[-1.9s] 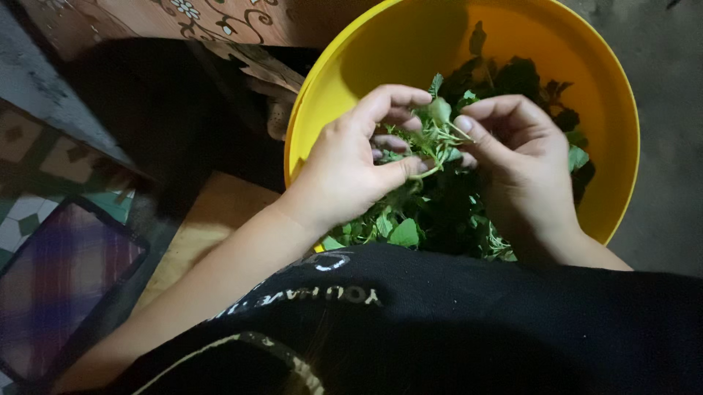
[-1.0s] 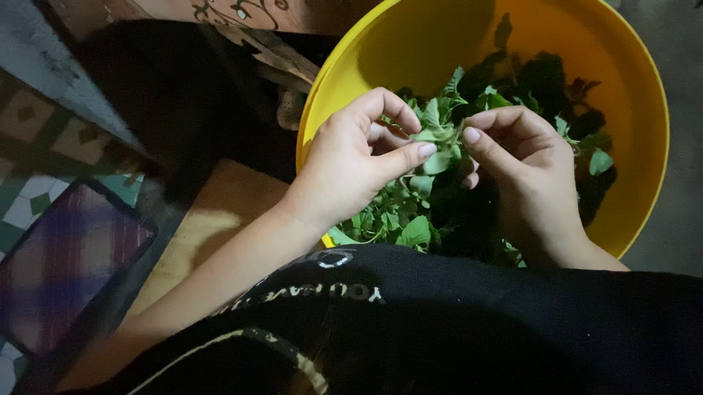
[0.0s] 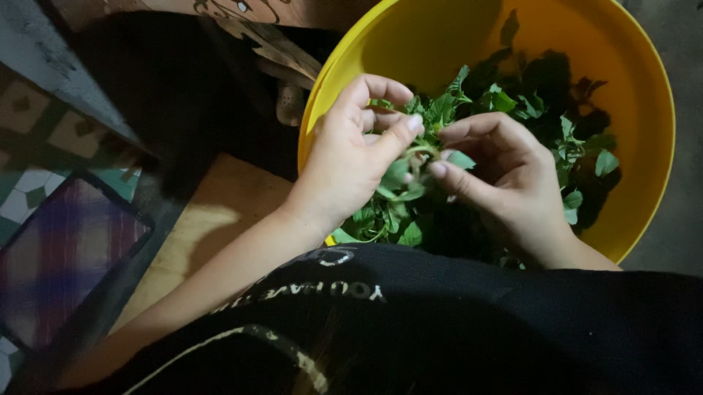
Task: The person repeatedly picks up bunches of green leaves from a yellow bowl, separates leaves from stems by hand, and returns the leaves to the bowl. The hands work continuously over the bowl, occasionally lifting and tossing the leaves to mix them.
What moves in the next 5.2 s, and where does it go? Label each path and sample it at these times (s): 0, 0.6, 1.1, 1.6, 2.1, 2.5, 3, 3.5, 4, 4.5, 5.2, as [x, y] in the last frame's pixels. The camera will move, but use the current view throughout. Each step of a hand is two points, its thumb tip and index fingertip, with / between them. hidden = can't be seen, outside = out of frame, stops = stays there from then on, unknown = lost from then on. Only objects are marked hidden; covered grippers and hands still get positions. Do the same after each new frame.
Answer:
pile of green leaves: [479, 170] [479, 170] [479, 170] [479, 170] [479, 170] [479, 170] [479, 170] [474, 153] [493, 126] [461, 147] [464, 148]
leafy green sprig: [423, 165] [468, 150] [466, 144] [453, 149] [448, 135] hidden hidden hidden hidden hidden hidden
left hand: [419, 117]/[411, 97] [438, 145]/[443, 140] [460, 150]/[447, 131] [429, 146]/[420, 141] [443, 157]/[450, 114] [404, 117]/[417, 119] [434, 139]/[433, 83] [397, 149]/[410, 125] [429, 78]/[441, 29] [427, 206]/[426, 119] [426, 59]/[396, 40]
right hand: [440, 171]/[449, 137] [458, 154]/[463, 144] [463, 148]/[477, 134] [473, 152]/[471, 139] [462, 150]/[465, 139] [512, 117]/[536, 80] [501, 142]/[503, 133] [472, 194]/[509, 137] [565, 104]/[555, 81] [455, 212]/[480, 133] [533, 168]/[555, 93]

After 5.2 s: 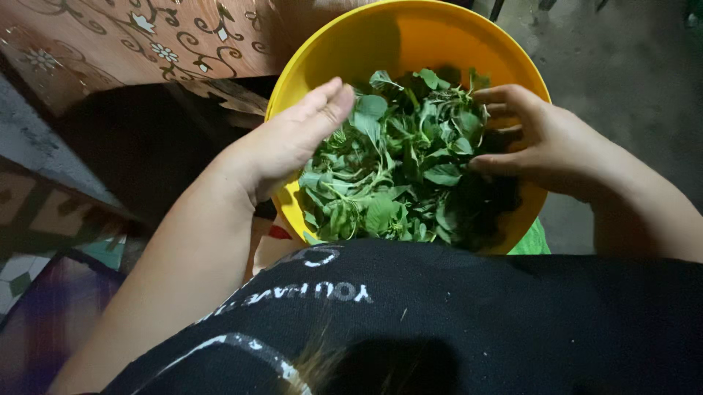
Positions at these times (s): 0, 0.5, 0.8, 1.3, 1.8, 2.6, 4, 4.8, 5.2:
yellow plastic bowl: [410, 134] [410, 134] [410, 134] [410, 134] [410, 134] [410, 134] [410, 134] [410, 134] [423, 124]
pile of green leaves: [404, 159] [403, 166] [412, 128] [414, 164] [415, 164] [410, 162] [417, 172] [411, 166] [418, 156]
left hand: [352, 92]/[335, 78] [380, 212]/[393, 145] [361, 141]/[382, 75] [395, 192]/[364, 69] [363, 186]/[393, 141] [387, 214]/[382, 102] [376, 199]/[397, 152] [312, 103]/[310, 80] [288, 122]/[312, 75]
right hand: [475, 166]/[480, 99] [436, 200]/[415, 144] [484, 144]/[465, 79] [472, 179]/[458, 111] [454, 188]/[425, 150] [458, 221]/[467, 142] [445, 193]/[437, 141] [525, 107]/[563, 66] [536, 143]/[547, 93]

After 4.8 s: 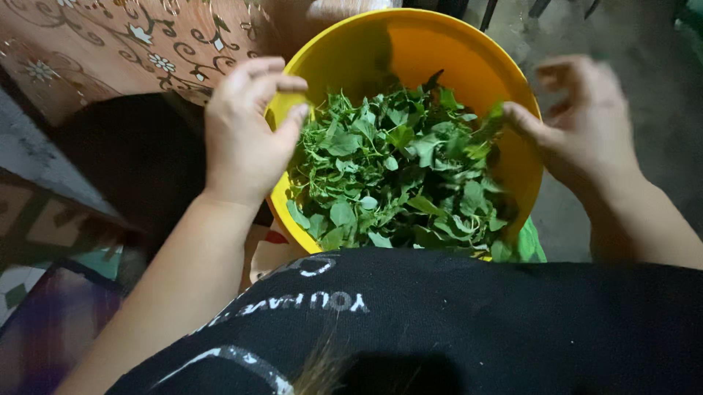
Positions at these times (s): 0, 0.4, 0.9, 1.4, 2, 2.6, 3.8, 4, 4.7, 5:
yellow plastic bowl: [403, 140] [407, 128] [403, 164] [380, 151] stops
pile of green leaves: [398, 170] [405, 160] [403, 178] [397, 175] [403, 154] [385, 157] [390, 169] [385, 172] [388, 154] [381, 171]
left hand: [301, 111]/[298, 89] [279, 129]/[301, 85] [280, 164]/[304, 127] [381, 210]/[366, 124] [370, 222]/[350, 154] [341, 120]/[358, 107] [340, 139]/[335, 75] [374, 153]/[354, 106] [314, 100]/[329, 77] [379, 203]/[351, 126]
right hand: [505, 112]/[538, 73] [518, 146]/[526, 99] [501, 133]/[507, 118] [426, 220]/[413, 159] [449, 97]/[447, 83] [422, 115]/[423, 101] [465, 80]/[473, 63] [406, 156]/[410, 105] [467, 93]/[435, 72] [394, 171]/[391, 117]

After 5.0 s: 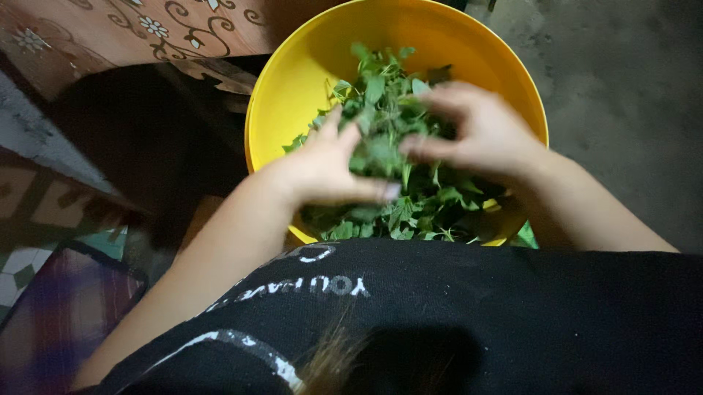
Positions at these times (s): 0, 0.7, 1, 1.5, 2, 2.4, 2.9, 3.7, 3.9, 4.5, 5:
pile of green leaves: [390, 154] [397, 131] [390, 149] [401, 134] [400, 150] [396, 159] [400, 138] [395, 142] [395, 130] [400, 136] [411, 143]
left hand: [386, 187]/[360, 106] [325, 86]/[338, 54] [384, 169]/[358, 104] [366, 126]/[366, 81] [365, 103]/[328, 73] [385, 177]/[390, 127] [351, 84]/[347, 49] [366, 113]/[363, 97] [349, 78]/[350, 70] [321, 83]/[328, 75] [403, 135]/[403, 82]
right hand: [404, 153]/[403, 96] [477, 74]/[477, 42] [409, 154]/[419, 97] [436, 131]/[428, 77] [472, 94]/[485, 42] [434, 175]/[401, 136] [444, 84]/[453, 50] [429, 125]/[423, 105] [461, 86]/[457, 65] [489, 55]/[481, 43] [467, 96]/[467, 77]

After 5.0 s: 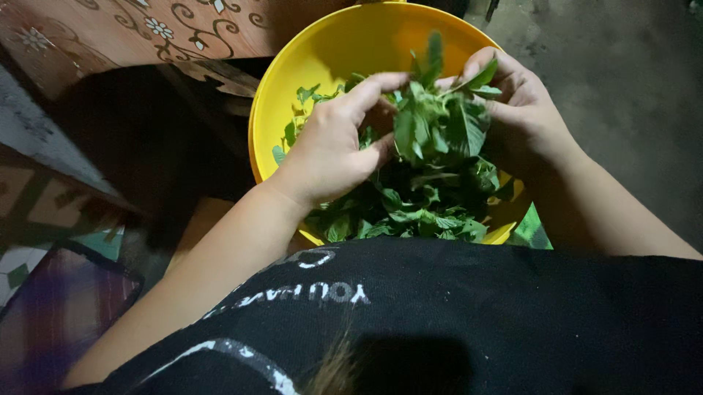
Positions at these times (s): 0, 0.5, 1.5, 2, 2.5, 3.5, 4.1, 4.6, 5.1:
pile of green leaves: [412, 145] [407, 145] [393, 146] [396, 151] [396, 158] stops
leafy green sprig: hidden hidden hidden hidden [413, 103] [407, 102] [404, 92] [398, 87] [398, 88]
left hand: [404, 137]/[404, 84] [363, 100]/[361, 56] [340, 71]/[333, 54] [365, 85]/[350, 57] [436, 134]/[430, 79] [430, 120]/[416, 72] [410, 102]/[414, 104] [409, 101]/[411, 99] [407, 97]/[410, 97]
right hand: [468, 99]/[468, 80] [473, 74]/[474, 62] [444, 74]/[444, 62] [437, 106]/[442, 107] [427, 95]/[433, 80] [439, 100]/[445, 85] [441, 92]/[448, 77] [418, 101]/[421, 88] [437, 82]/[431, 97]

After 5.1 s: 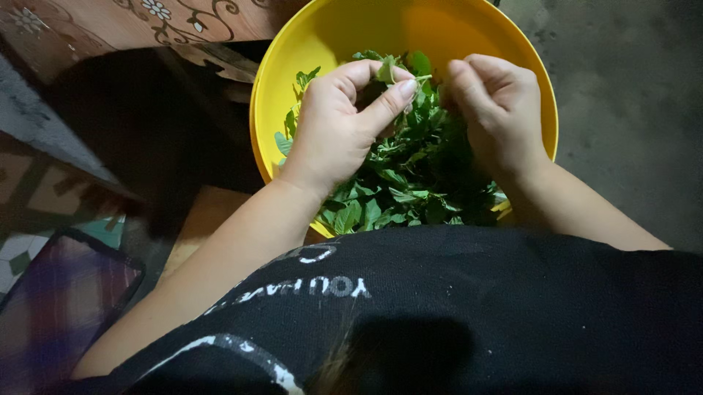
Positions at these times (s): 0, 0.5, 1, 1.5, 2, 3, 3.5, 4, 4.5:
leafy green sprig: [400, 77] [395, 75] [405, 77] [408, 86] [415, 90] [409, 88] [421, 83] [412, 83] [421, 75]
left hand: [409, 86]/[413, 86] [432, 108]/[399, 41] [411, 94]/[411, 82] [404, 80]/[407, 63] [427, 105]/[431, 73] [412, 91]/[415, 90] [413, 102]/[418, 95] [402, 82]/[404, 94] [405, 89]/[411, 96]
right hand: [440, 70]/[434, 86] [428, 89]/[431, 79] [431, 86]/[439, 90] [432, 87]/[435, 92] [433, 91]/[436, 93] [428, 88]/[428, 75] [438, 79]/[442, 86] [422, 91]/[428, 76] [422, 92]/[431, 87]

